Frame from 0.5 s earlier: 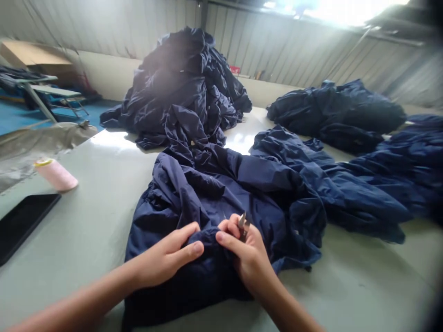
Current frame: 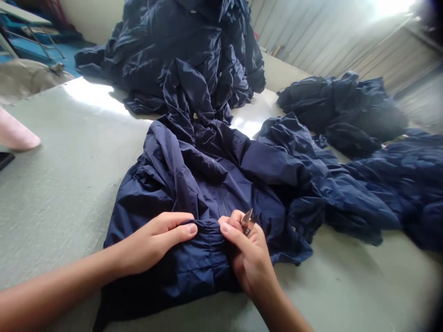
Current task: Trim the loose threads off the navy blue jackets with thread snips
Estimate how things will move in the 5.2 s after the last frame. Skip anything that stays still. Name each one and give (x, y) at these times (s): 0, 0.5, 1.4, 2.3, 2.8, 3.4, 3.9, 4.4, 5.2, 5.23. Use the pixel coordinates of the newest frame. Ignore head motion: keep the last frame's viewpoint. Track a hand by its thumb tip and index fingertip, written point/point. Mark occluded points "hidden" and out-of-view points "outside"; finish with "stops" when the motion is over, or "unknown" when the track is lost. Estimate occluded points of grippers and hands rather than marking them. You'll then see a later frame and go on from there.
navy blue jacket: (204, 207) (202, 209) (215, 204) (202, 208) (199, 205) (200, 203) (199, 205) (198, 206) (201, 204) (202, 204)
metal thread snips: (247, 223) (250, 225) (258, 226) (256, 226) (256, 239) (248, 226) (244, 244) (247, 233) (250, 223) (251, 223)
left hand: (201, 226)/(193, 244) (204, 244)/(195, 241) (207, 277)/(205, 239) (203, 253)/(204, 228) (197, 233)/(197, 243) (206, 268)/(204, 238) (198, 229)/(194, 240) (197, 217)/(187, 235) (198, 231)/(199, 218) (197, 233)/(202, 215)
right hand: (221, 223)/(240, 238) (220, 224)/(243, 240) (228, 222)/(248, 244) (225, 227)/(249, 244) (219, 236)/(243, 256) (218, 228)/(239, 242) (211, 240)/(237, 263) (213, 235)/(241, 253) (224, 216)/(246, 233) (225, 216)/(247, 233)

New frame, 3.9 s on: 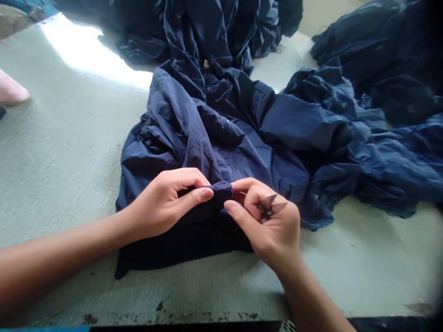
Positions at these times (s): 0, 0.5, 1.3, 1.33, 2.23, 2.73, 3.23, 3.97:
navy blue jacket: (215, 166) (213, 167) (216, 166) (217, 166) (328, 177) (280, 163) hidden hidden
metal thread snips: (269, 207) (273, 196) (276, 186) (277, 186) (321, 205) outside hidden hidden
left hand: (213, 191)/(208, 203) (212, 178)/(200, 198) (212, 194)/(214, 182) (212, 196)/(216, 178) unknown
right hand: (228, 203)/(259, 227) (230, 198)/(262, 217) (244, 178)/(268, 198) (245, 178)/(269, 198) (297, 202)/(323, 232) outside unknown

